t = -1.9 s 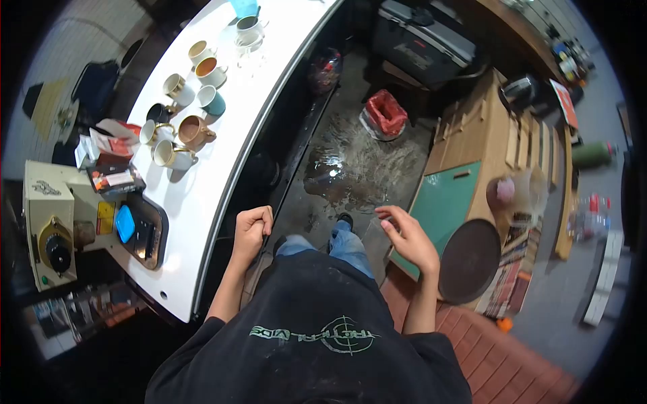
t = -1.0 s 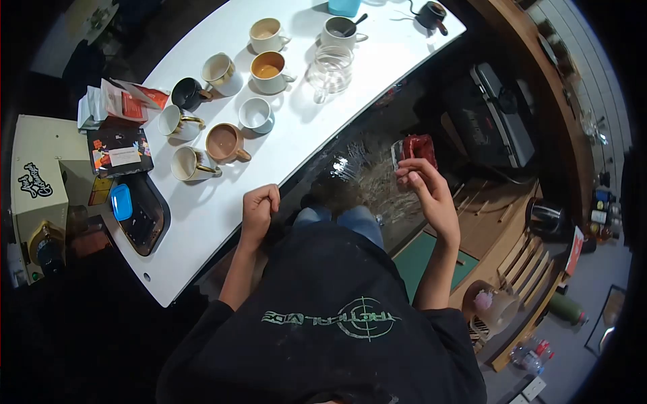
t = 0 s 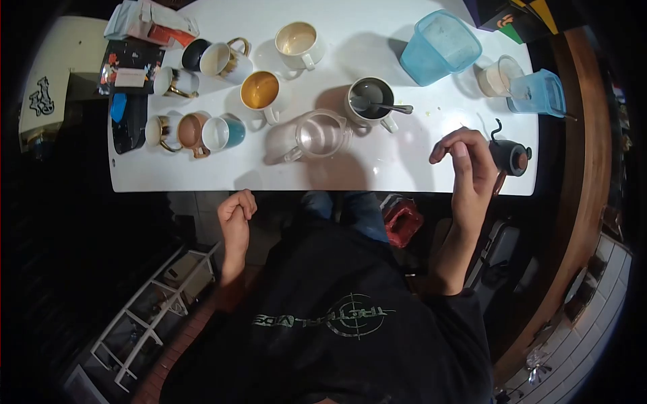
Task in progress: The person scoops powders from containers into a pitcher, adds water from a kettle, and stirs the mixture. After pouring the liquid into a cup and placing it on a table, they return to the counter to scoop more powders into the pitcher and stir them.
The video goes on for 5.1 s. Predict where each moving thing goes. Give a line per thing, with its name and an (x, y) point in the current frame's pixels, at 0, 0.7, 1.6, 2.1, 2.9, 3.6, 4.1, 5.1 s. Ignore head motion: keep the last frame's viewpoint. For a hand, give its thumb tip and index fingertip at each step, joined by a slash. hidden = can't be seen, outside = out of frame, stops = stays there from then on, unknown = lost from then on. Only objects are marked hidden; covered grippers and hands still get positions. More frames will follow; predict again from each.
left hand: (249, 206)/(246, 214) (253, 244)/(252, 253) (257, 228)/(257, 235) (239, 201)/(244, 206) (299, 152)/(277, 127) (329, 160)/(298, 116) (329, 157)/(295, 110) (452, 86)/(422, 9)
right hand: (455, 141)/(442, 142) (383, 124)/(375, 130) (439, 179)/(429, 184) (386, 153)/(377, 160) (418, 119)/(425, 112) (395, 100)/(404, 94) (398, 99)/(406, 91) (569, 110)/(569, 106)

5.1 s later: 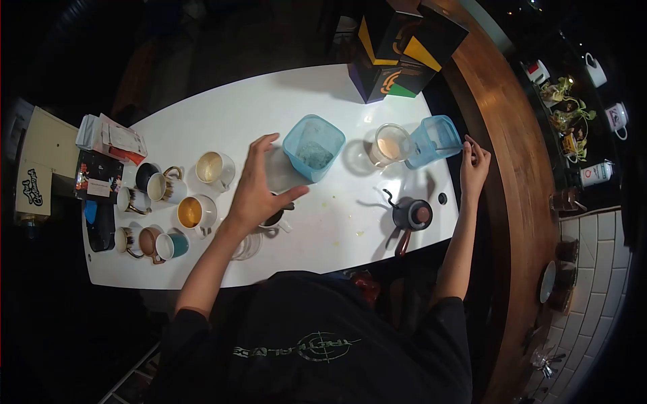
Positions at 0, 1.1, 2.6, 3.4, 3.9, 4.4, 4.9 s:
large blue plastic container: (312, 148) (320, 156) (283, 147) stops
long metal spoon: (451, 148) (461, 154) (410, 145) (413, 149) (417, 151) (413, 152) (420, 153)
left hand: (309, 189)/(275, 132) (322, 186)/(302, 137) (292, 174)/(263, 124) (221, 258)/(187, 244) (245, 261)/(208, 241) (243, 257)/(213, 240) (243, 254)/(215, 238)
right hand: (465, 139)/(466, 135) (532, 198)/(523, 181) (424, 141)/(422, 139) (436, 144)/(435, 146) (443, 146)/(439, 149) (432, 148)/(430, 152) (453, 152)/(447, 154)

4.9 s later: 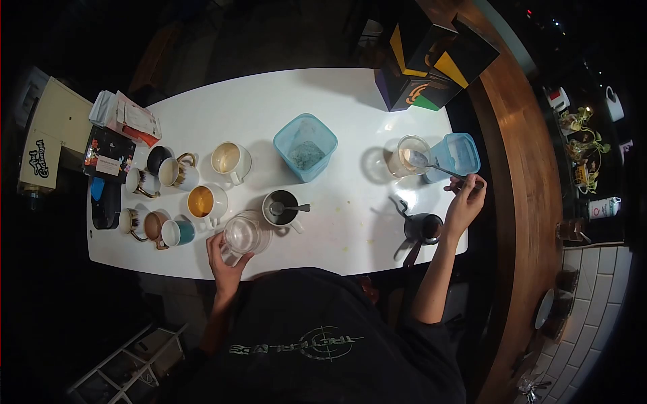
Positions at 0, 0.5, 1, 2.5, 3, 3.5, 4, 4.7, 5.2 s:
clear glass pitcher: (245, 234) (243, 236) (243, 244) (364, 213) (369, 207) (371, 197) (370, 197) (386, 182) (394, 189)
long metal spoon: (441, 169) (447, 174) (436, 203) (507, 182) (471, 157) (471, 160) (482, 162) (485, 178) (441, 207)
left hand: (251, 250)/(224, 231) (229, 247)/(228, 256) (230, 257)/(222, 271) (343, 228)/(324, 240) (343, 224)/(328, 235) (345, 211)/(332, 222) (343, 210)/(332, 221) (365, 195)/(350, 210) (371, 204)/(350, 216)
right hand: (473, 172)/(466, 172) (484, 187)/(476, 184) (496, 214)/(484, 207) (535, 194)/(529, 188) (479, 153)/(479, 152) (477, 155)/(476, 154) (504, 160)/(496, 161) (530, 182)/(519, 178) (455, 244)/(464, 237)

